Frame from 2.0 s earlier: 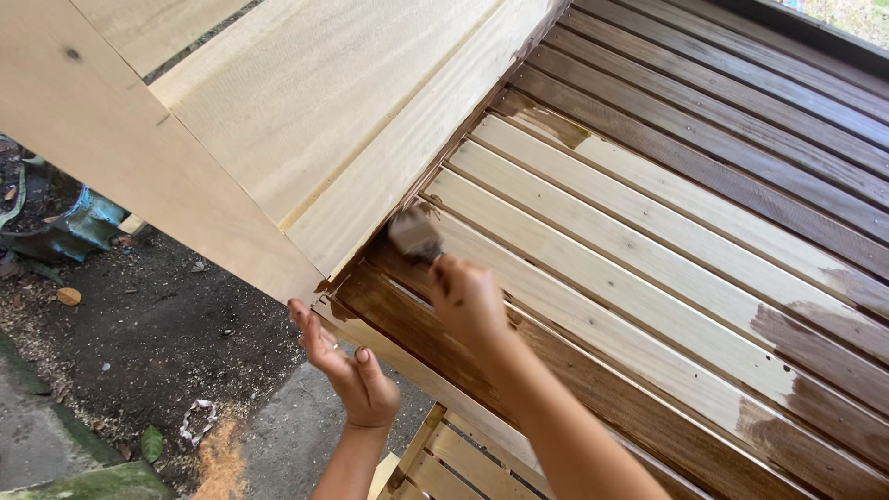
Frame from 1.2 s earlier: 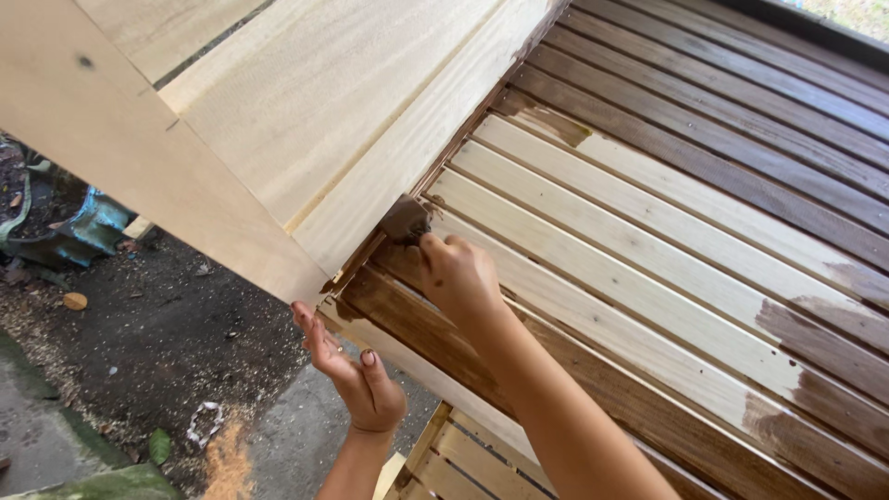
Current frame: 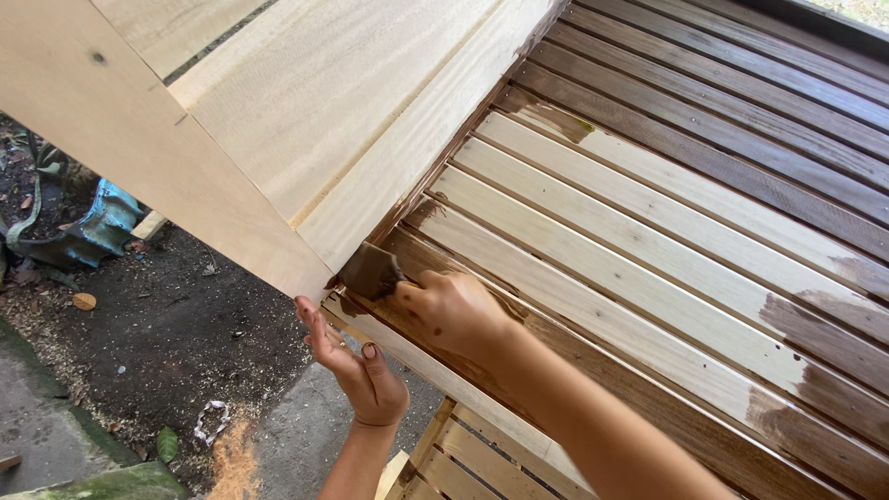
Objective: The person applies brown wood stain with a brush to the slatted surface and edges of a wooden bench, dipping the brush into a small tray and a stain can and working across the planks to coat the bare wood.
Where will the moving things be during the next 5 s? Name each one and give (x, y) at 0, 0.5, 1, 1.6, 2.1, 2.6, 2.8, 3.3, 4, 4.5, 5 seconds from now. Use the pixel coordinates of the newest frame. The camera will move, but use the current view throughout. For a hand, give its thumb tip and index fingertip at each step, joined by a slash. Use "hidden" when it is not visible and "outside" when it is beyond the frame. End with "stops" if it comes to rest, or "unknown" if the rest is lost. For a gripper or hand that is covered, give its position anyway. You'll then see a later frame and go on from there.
paintbrush with yellow handle: (386, 279) (427, 311) (481, 356) (463, 325) (417, 329) (393, 325) (441, 361) (397, 347) (483, 391) (574, 452) outside
left hand: (364, 343)/(316, 308) (352, 347)/(308, 314) (399, 341)/(366, 307) (394, 342)/(357, 299) (392, 354)/(349, 316) (350, 355)/(311, 317) (341, 355)/(305, 315) (364, 342)/(336, 300) (389, 324)/(370, 272) (477, 376)/(471, 320) (520, 388)/(506, 329)
right hand: (416, 309)/(410, 300) (448, 328)/(443, 331) (512, 379)/(511, 377) (494, 357)/(490, 352) (437, 358)/(431, 348) (414, 346)/(414, 345) (488, 376)/(481, 382) (440, 376)/(421, 363) (518, 410)/(498, 402) (628, 488)/(624, 482) outside

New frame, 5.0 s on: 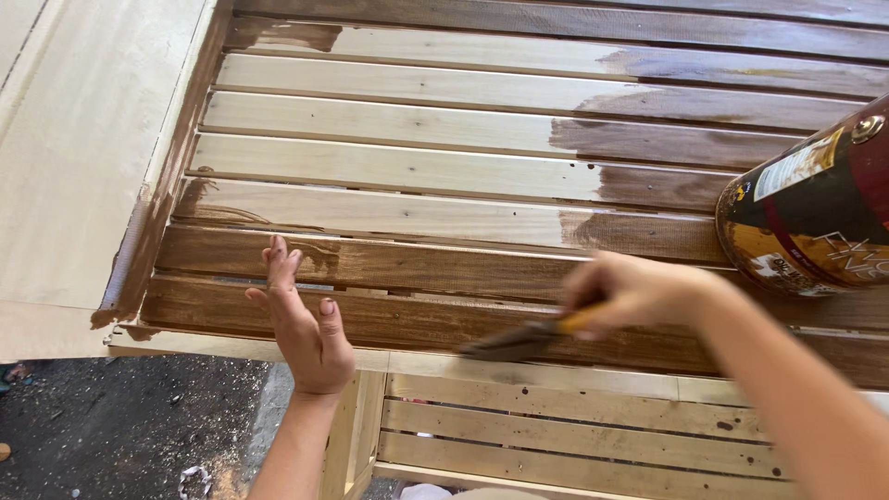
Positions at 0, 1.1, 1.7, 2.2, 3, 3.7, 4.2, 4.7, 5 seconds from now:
paintbrush with yellow handle: (535, 335) (821, 401) (782, 406) (576, 361) outside (594, 344) (300, 303) outside outside
left hand: (323, 298)/(295, 251) (497, 323)/(483, 276) (485, 303)/(483, 260) (492, 290)/(493, 249) (479, 306)/(487, 261) (275, 275)/(284, 233) (205, 250)/(220, 209) (470, 227)/(468, 167) (654, 236)/(650, 160)
right hand: (581, 334)/(578, 332) (880, 406)/(850, 367) (829, 422)/(817, 384) (614, 369)/(620, 347) outside (437, 345)/(439, 346) (336, 288)/(340, 286) outside outside

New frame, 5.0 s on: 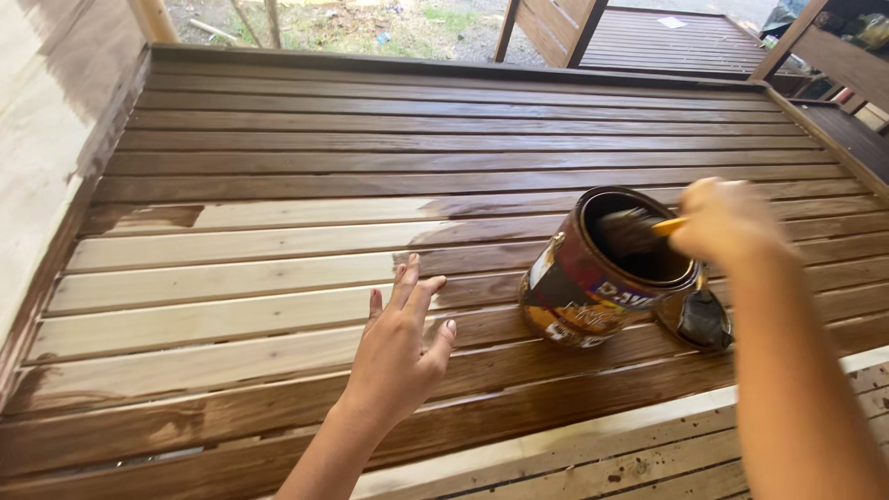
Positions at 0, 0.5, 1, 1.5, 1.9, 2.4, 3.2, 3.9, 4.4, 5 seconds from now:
paintbrush with yellow handle: (650, 231) (636, 228) (621, 225) (640, 230) (658, 239) (576, 273) (449, 338) (155, 357) (366, 334) (113, 350)
left hand: (449, 328)/(436, 280) (467, 332)/(456, 292) (479, 341)/(470, 300) (460, 340)/(452, 299) (404, 323)/(394, 286) (291, 344)/(284, 309) (206, 410)/(194, 374) (87, 441)/(44, 410) (113, 427)/(67, 402) (104, 433)/(53, 406)
right hand: (692, 239)/(690, 228) (594, 248)/(585, 248) (629, 235)/(644, 220) (656, 248)/(670, 222) (680, 257)/(693, 234) (605, 303)/(614, 290) (474, 356)/(476, 334) (186, 363)/(182, 346) (392, 346)/(387, 329) (151, 358)/(145, 344)

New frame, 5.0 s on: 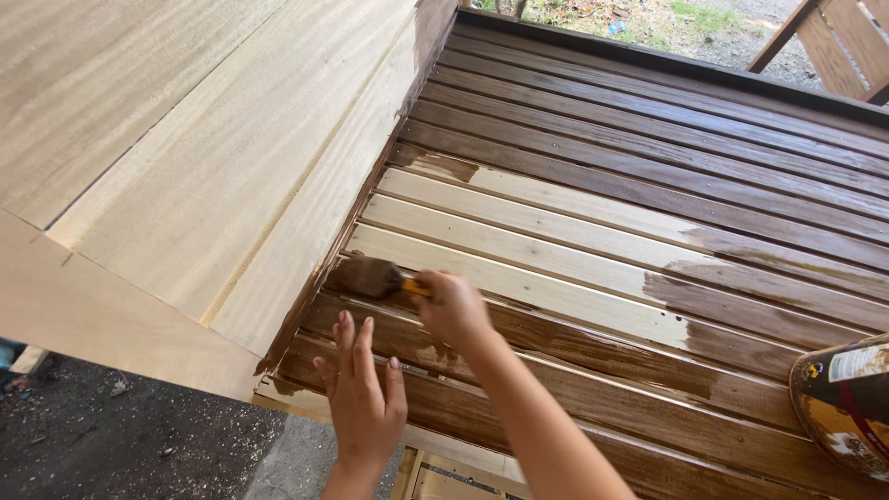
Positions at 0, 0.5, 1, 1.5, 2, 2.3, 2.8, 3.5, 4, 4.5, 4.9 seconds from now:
paintbrush with yellow handle: (393, 282) (583, 355) (414, 301) (803, 448) (471, 295) (578, 321) (525, 338) (538, 344) (493, 290) (683, 326) (511, 276)
left hand: (392, 356)/(365, 318) (403, 358)/(372, 319) (395, 357)/(365, 319) (395, 360)/(366, 320) (412, 358)/(388, 319) (413, 359)/(389, 321) (418, 361)/(396, 320) (417, 353)/(389, 314) (423, 355)/(397, 314) stops
right hand: (417, 300)/(413, 286) (617, 375)/(610, 358) (456, 317)/(431, 303) (845, 492)/(844, 459) (482, 326)/(484, 311) (592, 355)/(591, 353) (530, 377)/(530, 374) (551, 386)/(553, 387) (499, 320)/(496, 332) (670, 353)/(673, 345) (529, 309)/(522, 301)

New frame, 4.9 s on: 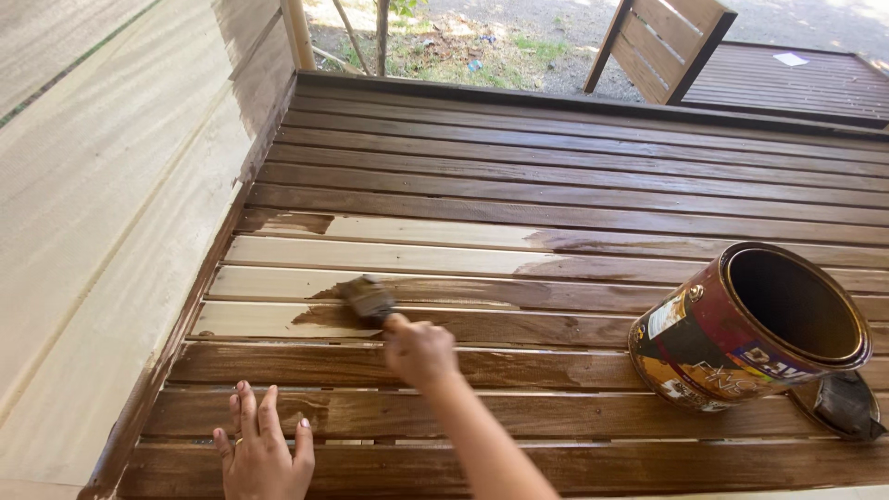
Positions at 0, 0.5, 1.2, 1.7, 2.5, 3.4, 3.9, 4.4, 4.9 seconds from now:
paintbrush with yellow handle: (378, 308) (471, 293) (553, 279) (455, 272) (435, 274) (553, 257) (417, 240) (563, 254) (561, 284)
left hand: (302, 417)/(267, 380) (298, 384)/(264, 351) (347, 380)/(319, 346) (348, 369)/(318, 333) (352, 365)/(327, 328) (352, 349)/(327, 314) (364, 353)/(339, 313) (337, 365)/(310, 328) (344, 366)/(319, 329)
right hand: (401, 335)/(394, 330) (467, 311)/(468, 320) (544, 298)/(548, 297) (469, 287)/(472, 303) (446, 297)/(447, 301) (553, 270)/(553, 274) (426, 258)/(430, 254) (559, 265)/(559, 278) (562, 302)/(564, 306)

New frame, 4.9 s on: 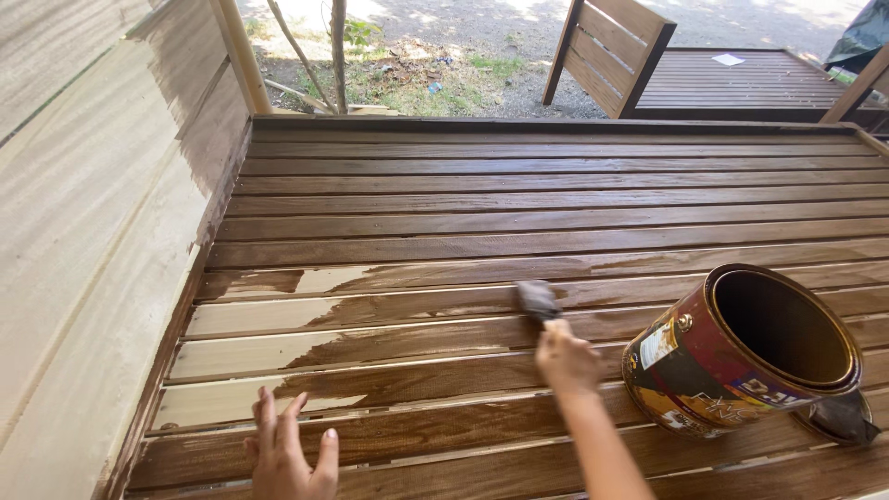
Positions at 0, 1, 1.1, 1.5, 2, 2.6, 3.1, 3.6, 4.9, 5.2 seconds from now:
paintbrush with yellow handle: (545, 311) (459, 352) (514, 348) (417, 324) (509, 321) (455, 331) (388, 374) (569, 369) (419, 407) (609, 414)
left hand: (327, 431)/(296, 394) (285, 480)/(245, 447) (292, 479)/(254, 446) (306, 487)/(263, 445) (299, 482)/(249, 453) (295, 482)/(244, 453) (292, 476)/(240, 448) (291, 478)/(239, 449) (292, 488)/(245, 457) (298, 487)/(255, 455)
right hand: (548, 330)/(550, 334) (484, 373)/(480, 359) (543, 365)/(544, 363) (424, 316)/(439, 307) (516, 317)/(533, 311) (461, 320)/(471, 319) (410, 363)/(416, 365) (592, 373)/(601, 368) (441, 413)/(457, 415) (625, 424)/(635, 437)

